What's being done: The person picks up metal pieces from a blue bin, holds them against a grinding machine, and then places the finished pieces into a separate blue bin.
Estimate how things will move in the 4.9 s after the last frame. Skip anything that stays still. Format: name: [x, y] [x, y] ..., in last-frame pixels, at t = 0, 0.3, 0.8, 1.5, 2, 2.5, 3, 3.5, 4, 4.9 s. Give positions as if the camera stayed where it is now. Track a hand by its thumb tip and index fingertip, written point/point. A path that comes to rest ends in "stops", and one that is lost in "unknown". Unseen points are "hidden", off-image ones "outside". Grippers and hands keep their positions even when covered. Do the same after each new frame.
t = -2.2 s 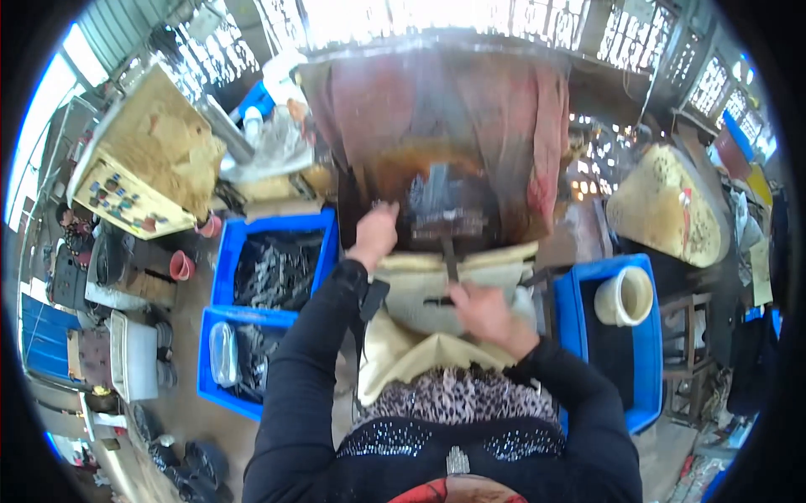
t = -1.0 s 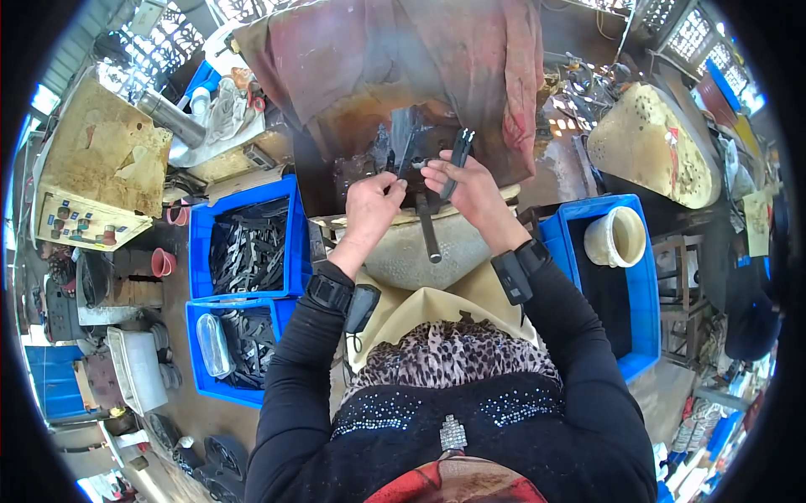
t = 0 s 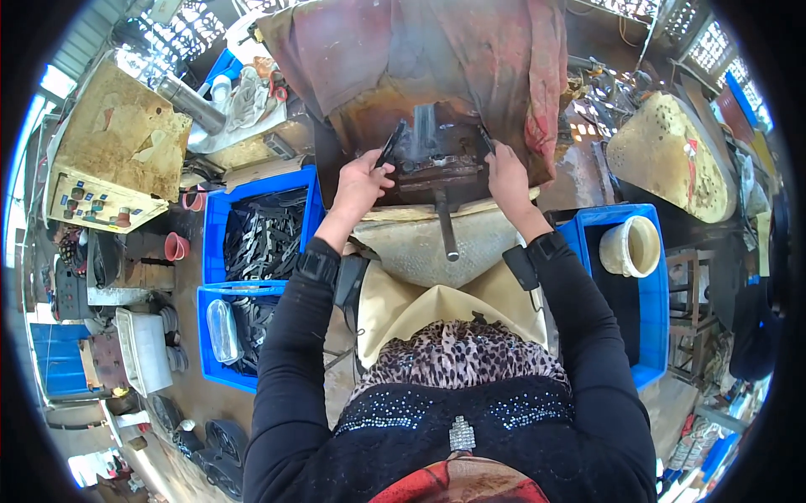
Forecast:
hinged metal clamp with lever handle: [440, 191] [440, 191] [440, 191] [440, 191] [434, 171] [430, 111] [429, 118] [420, 117] stops
flat dark metal blade: [390, 145] [403, 149] [420, 160] [414, 161] hidden hidden hidden hidden hidden hidden
left hand: [385, 173]/[391, 154] [381, 163]/[394, 150] [392, 165]/[412, 156] [398, 186]/[413, 168] [447, 220]/[451, 200] [416, 54]/[407, 46] [406, 66]/[395, 60] [229, 275]/[230, 273] [278, 246]/[279, 245] [281, 240]/[278, 239]

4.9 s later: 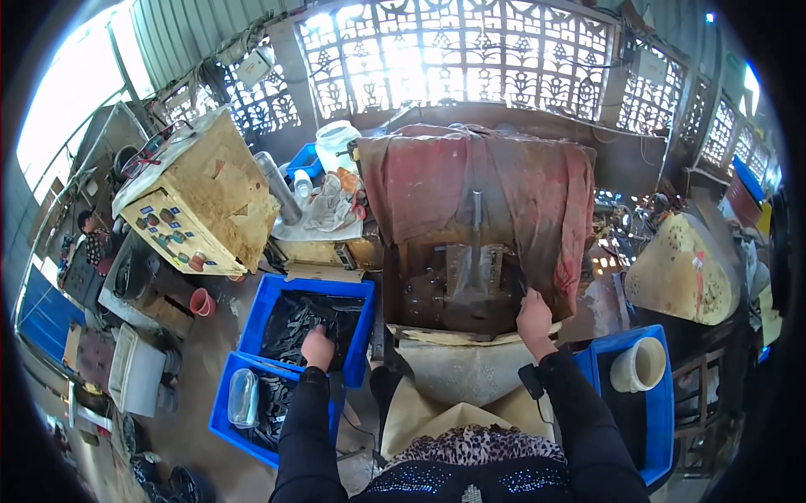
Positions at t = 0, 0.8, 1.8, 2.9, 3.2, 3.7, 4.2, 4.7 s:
bunch of dark metal blades: [520, 288] [519, 287] [516, 292] [520, 284] [538, 204] [473, 187] [465, 184] [465, 184]
left hand: [325, 338]/[323, 337] [320, 348]/[320, 347] [427, 328]/[435, 310] [428, 306]/[433, 298] [428, 307]/[432, 299] [434, 307]/[437, 303] stops
right hand: [524, 301]/[527, 292] [522, 301]/[525, 293] [521, 306]/[521, 304] [522, 294]/[524, 298] [529, 214]/[534, 213] [471, 193]/[481, 188] [466, 193]/[476, 193] [466, 193]/[476, 192]

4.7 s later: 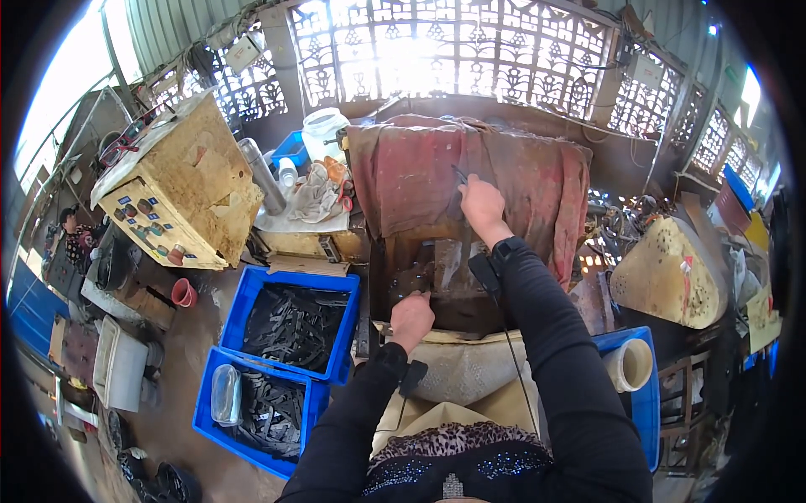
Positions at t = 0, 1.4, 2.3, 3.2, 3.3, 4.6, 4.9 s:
bunch of dark metal blades: [461, 177] [445, 361] hidden [505, 314] [505, 313] [480, 320] [482, 327]
hinged metal clamp with lever handle: [463, 251] [456, 317] [470, 324] stops
flat dark metal blade: hidden hidden hidden [469, 312] [468, 311] [464, 306] [452, 319]
left hand: [423, 304]/[427, 300] [406, 289]/[407, 274] [418, 286]/[406, 283] [464, 335]/[463, 337] [464, 335]/[463, 336] [458, 325]/[455, 330] [448, 314]/[452, 317]
right hand: [462, 187]/[471, 187] [453, 372]/[455, 357] [504, 345]/[497, 338] [495, 324]/[495, 312] [494, 324]/[495, 313] [475, 333]/[472, 323] [481, 328]/[473, 322]

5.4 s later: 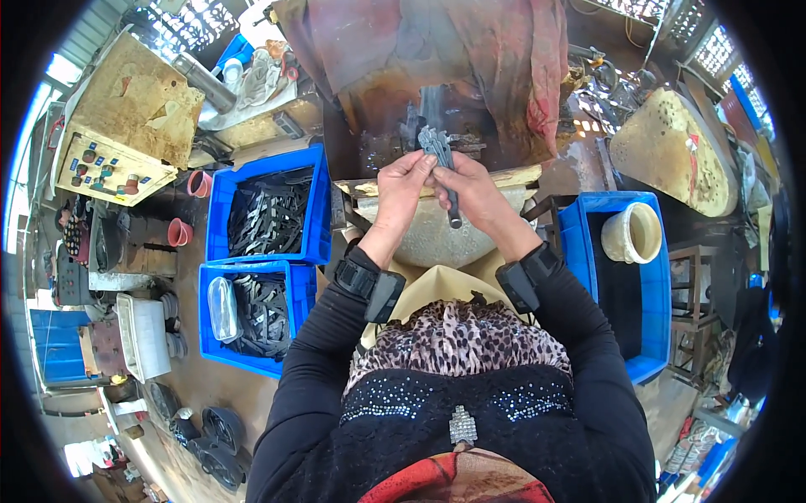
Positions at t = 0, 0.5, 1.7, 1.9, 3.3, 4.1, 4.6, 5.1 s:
bunch of dark metal blades: [440, 156] [477, 117] [473, 130] [472, 130] [478, 122] [478, 125] [479, 127] [481, 119]
hinged metal clamp with lever handle: [450, 176] [450, 176] [450, 176] [450, 176] [430, 93] [428, 100] stops
flat dark metal blade: [426, 145] [378, 132] [425, 145] [431, 145] hidden hidden hidden hidden
left hand: [431, 160]/[438, 162] [380, 154]/[386, 139] [399, 149]/[418, 139] [401, 151]/[420, 142] [429, 50]/[425, 42] [414, 107]/[411, 93] [393, 157]/[392, 148] [323, 219]/[321, 202]
right hand: [438, 168]/[433, 169] [467, 136]/[471, 138] [476, 142]/[483, 138] [479, 144]/[485, 142] [481, 137]/[488, 136] [480, 140]/[487, 138] [482, 140]/[489, 139] [484, 135]/[494, 136]

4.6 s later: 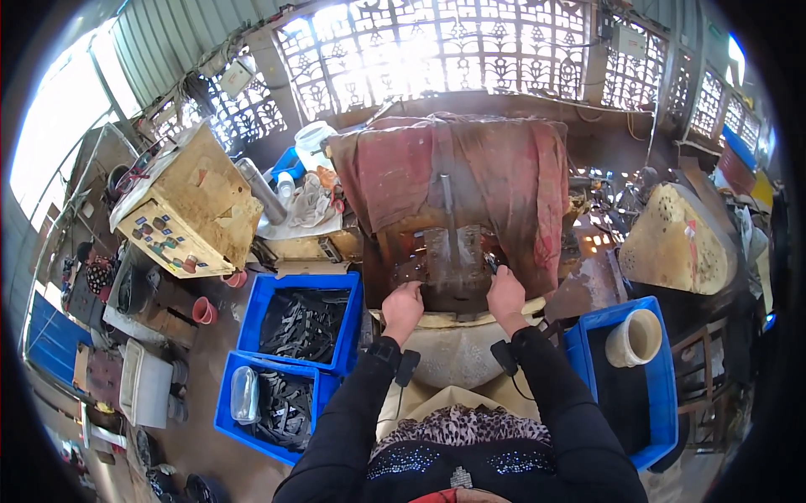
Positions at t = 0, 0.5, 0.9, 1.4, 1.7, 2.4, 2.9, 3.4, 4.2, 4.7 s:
left hand: [419, 291]/[418, 284] [355, 338]/[355, 323] [282, 405]/[278, 399] [293, 345]/[293, 344] [314, 339]/[311, 343] [323, 333]/[321, 335] [293, 320]/[297, 323] [341, 295]/[338, 289] [407, 277]/[412, 264] [407, 280]/[410, 265]

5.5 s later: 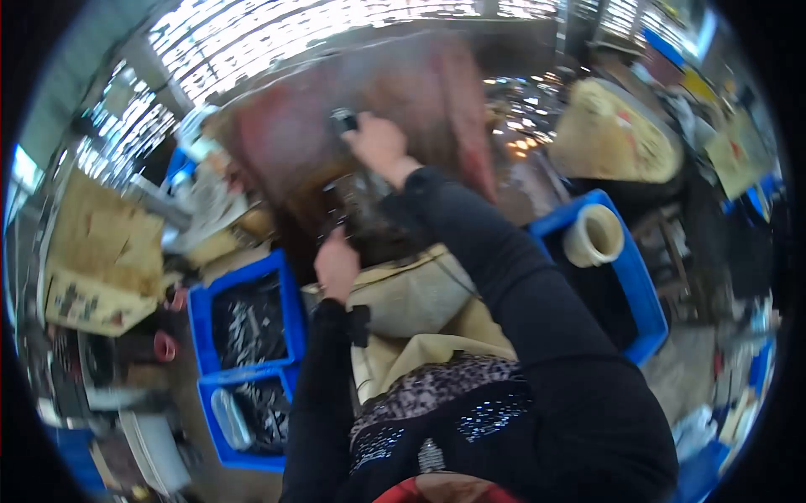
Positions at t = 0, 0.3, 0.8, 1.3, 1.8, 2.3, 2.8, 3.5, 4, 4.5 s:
bunch of dark metal blades: [345, 122] [340, 123] [334, 112] [347, 131] [362, 154] [414, 295] [414, 301] [436, 231] [423, 232] [419, 236]
hinged metal clamp with lever handle: [371, 195] [365, 191] [365, 185] [366, 193] [368, 202] [396, 249] [400, 258] stops
flat dark metal blade: [340, 224] hidden hidden hidden [339, 214] hidden hidden [369, 240] [406, 223] [396, 232]
left hand: [344, 245]/[344, 233] [348, 251]/[347, 239] [350, 247]/[349, 232] [351, 252]/[351, 229] [347, 246]/[345, 225] [346, 240]/[349, 230] [354, 247]/[352, 247] [372, 257]/[374, 255] [403, 263]/[400, 259] [397, 268]/[396, 262]
right hand: [346, 135]/[362, 129] [339, 135]/[354, 125] [337, 122]/[348, 118] unknown

